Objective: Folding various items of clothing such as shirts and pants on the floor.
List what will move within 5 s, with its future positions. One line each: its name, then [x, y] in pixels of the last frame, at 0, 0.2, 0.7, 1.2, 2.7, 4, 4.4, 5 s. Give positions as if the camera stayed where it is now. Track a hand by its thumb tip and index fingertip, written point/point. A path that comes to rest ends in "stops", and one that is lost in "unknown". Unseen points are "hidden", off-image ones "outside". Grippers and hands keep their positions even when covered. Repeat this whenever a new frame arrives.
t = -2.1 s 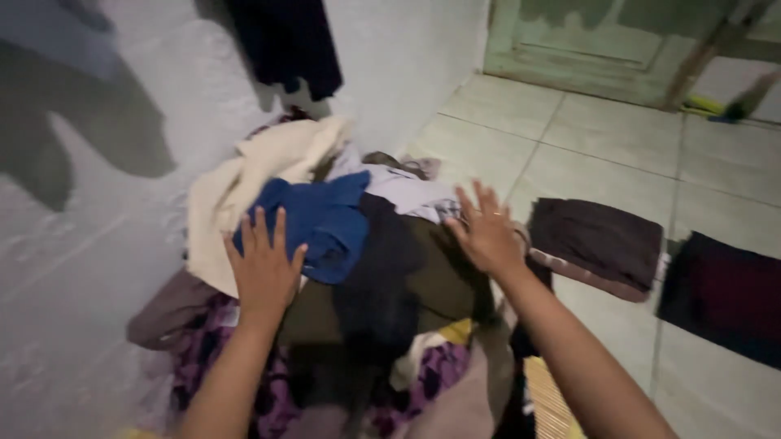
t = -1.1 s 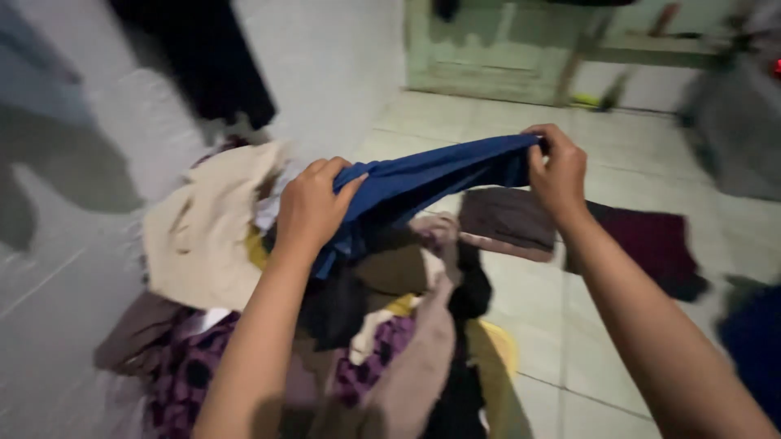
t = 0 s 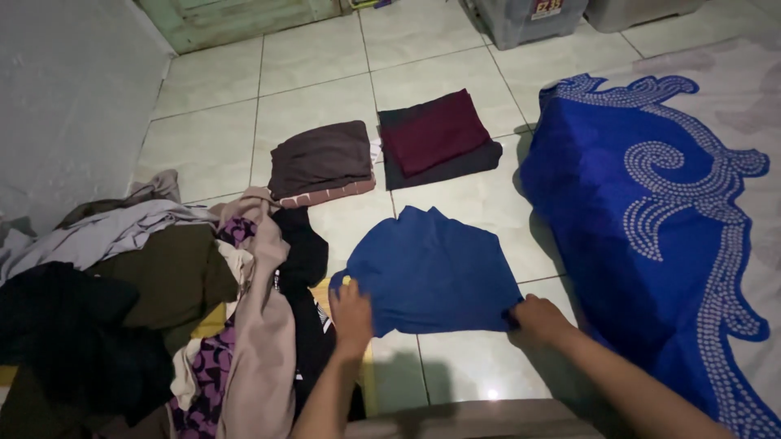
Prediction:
blue tank top: [430, 274] [415, 270] [412, 270] [396, 272] [417, 311] [478, 348] [481, 368] [431, 350]
left hand: [373, 304]/[371, 295] [462, 335]/[448, 316] [463, 300]/[459, 290] [431, 295]/[429, 287] [321, 301]/[324, 286] unknown
right hand: [512, 335]/[512, 318] [479, 312]/[483, 301] [469, 305]/[460, 286] [444, 301]/[448, 303] [520, 251]/[516, 252] [459, 266]/[467, 263] [465, 304]/[457, 288] [517, 306]/[516, 313]

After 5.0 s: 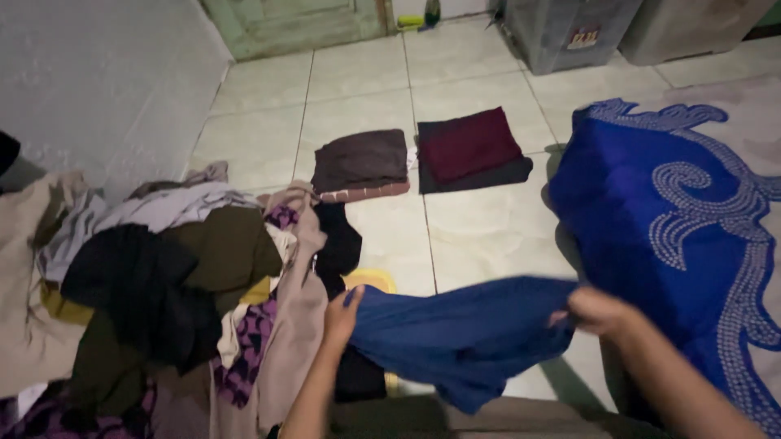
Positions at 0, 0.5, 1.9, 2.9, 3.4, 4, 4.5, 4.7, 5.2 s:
blue tank top: [461, 335] [448, 326] [436, 346] [471, 302] [444, 253] [447, 249] [454, 246] [457, 245] [462, 250]
left hand: [357, 290]/[358, 293] [339, 305]/[338, 317] [371, 283]/[357, 269] [354, 286]/[355, 269] [325, 197]/[313, 203] [437, 320]/[445, 312] [469, 311]/[473, 298] [464, 313]/[461, 302] [412, 304]/[419, 284]
right hand: [546, 299]/[544, 306] [590, 257]/[591, 260] [479, 332]/[471, 339] [584, 231]/[584, 245] [538, 160]/[536, 163] [540, 248]/[545, 225] [477, 310]/[480, 300] [488, 302]/[487, 297] [521, 299]/[525, 287]

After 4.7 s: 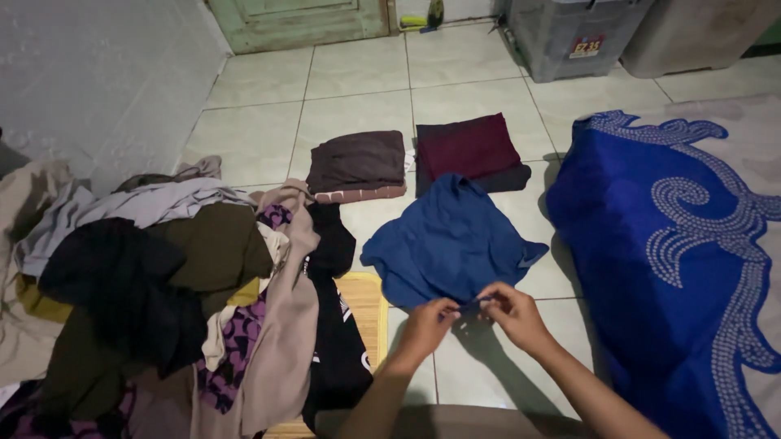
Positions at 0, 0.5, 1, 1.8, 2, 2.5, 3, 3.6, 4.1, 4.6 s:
blue tank top: [454, 246] [459, 252] [468, 260] [452, 203] [472, 150] [465, 300] [458, 310] [458, 312] [453, 257] [456, 212]
left hand: [458, 316]/[455, 304] [405, 305]/[414, 284] [323, 254]/[323, 235] [301, 144]/[305, 130] [275, 130]/[283, 120] [359, 351]/[348, 352] [374, 293]/[371, 295] [369, 276]/[361, 275] [322, 221]/[318, 215] [335, 178]/[330, 172]
right hand: [483, 306]/[482, 301] [517, 304]/[522, 292] [632, 239]/[627, 226] [613, 123]/[599, 103] [688, 81]/[681, 65] [564, 344]/[569, 354] [547, 292]/[552, 292] [560, 268]/[558, 273] [608, 219]/[605, 220] [594, 156]/[594, 165]

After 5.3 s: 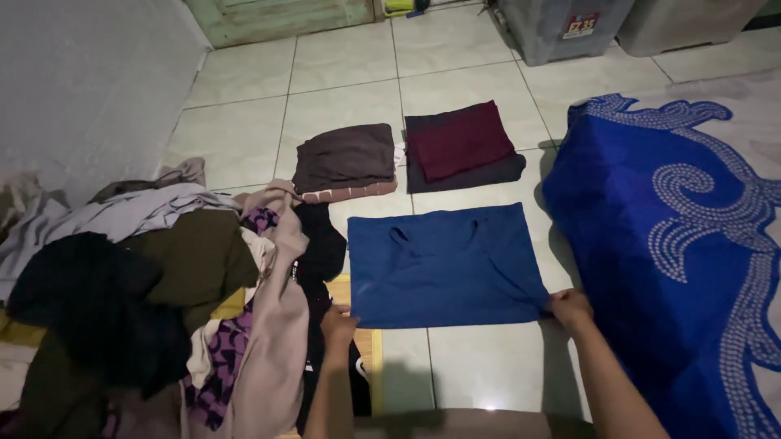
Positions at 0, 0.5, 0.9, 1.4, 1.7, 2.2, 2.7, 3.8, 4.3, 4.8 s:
blue tank top: [444, 268] [445, 280] [449, 261] [450, 259] [448, 263] [466, 272] [452, 262] [456, 287] [452, 275] [453, 280]
left hand: [357, 316]/[346, 307] [350, 312]/[349, 319] [445, 269]/[436, 259] [458, 282]/[449, 272] [437, 313]/[429, 310] [392, 254]/[394, 242] [389, 198]/[394, 193] [413, 271]/[412, 266] [443, 271]/[438, 253] [423, 277]/[403, 274]
right hand: [548, 303]/[554, 300] [551, 316]/[556, 320] [471, 268]/[475, 258] [459, 269]/[462, 262] [469, 261]/[464, 255] [525, 252]/[516, 238] [518, 205]/[515, 198] [503, 271]/[499, 270] [453, 276]/[454, 252] [479, 270]/[505, 272]

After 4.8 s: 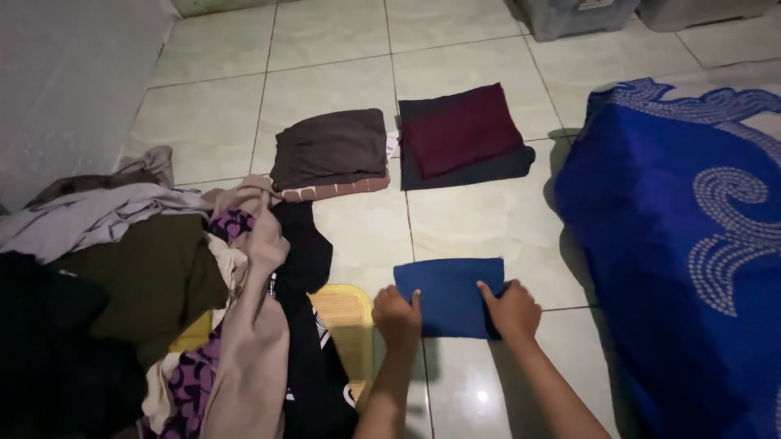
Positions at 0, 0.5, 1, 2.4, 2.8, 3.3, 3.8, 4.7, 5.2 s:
blue tank top: [450, 296] [464, 262] [471, 118] [481, 146] stops
black garment: [55, 348] [55, 348] [55, 348] [55, 348] [55, 348] [72, 343] [209, 254] [428, 345] [439, 347]
left hand: [417, 292]/[395, 288] [417, 265]/[408, 236] [431, 123]/[424, 101] [120, 264]/[58, 242] [50, 367]/outside [19, 396]/outside [16, 311]/[8, 296] [528, 388]/[480, 327] [457, 311]/[458, 311]
right hand: [480, 284]/[509, 285] [503, 247]/[509, 240] [504, 101]/[512, 95] [307, 180]/[297, 146] [99, 294]/[89, 258] [130, 290]/[126, 266] [360, 145]/[367, 135] [525, 329]/[512, 310] [543, 308]/[553, 300]

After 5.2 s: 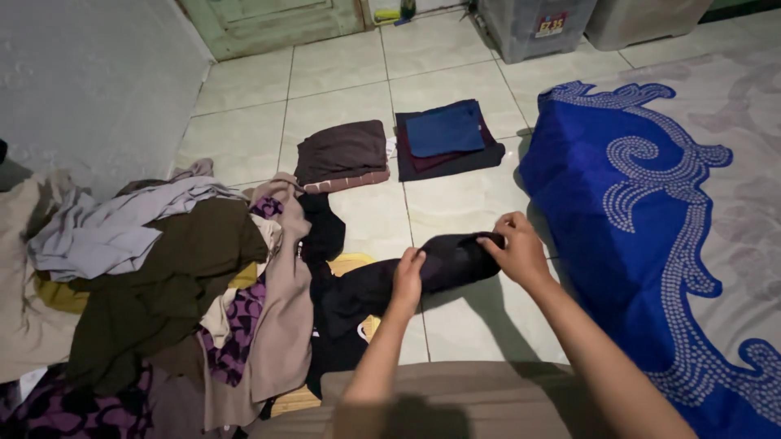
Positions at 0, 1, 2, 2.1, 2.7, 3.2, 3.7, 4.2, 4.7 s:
black garment: [409, 278] [449, 261] [463, 267] [459, 283] [461, 304] [476, 268] [463, 312] [458, 314] [432, 285]
left hand: [424, 253]/[426, 256] [393, 259]/[400, 262] [394, 236]/[392, 236] [406, 244]/[410, 245] [455, 284]/[451, 274] [391, 299]/[384, 296] [358, 278]/[361, 278] [373, 339]/[355, 336] [319, 259]/[317, 251]
right hand: [485, 239]/[494, 233] [516, 228]/[507, 222] [536, 192]/[538, 186] [527, 218]/[530, 210] [468, 244]/[467, 247] [538, 168]/[538, 170] [524, 223]/[530, 222] [523, 228]/[529, 229] [550, 217]/[559, 212]

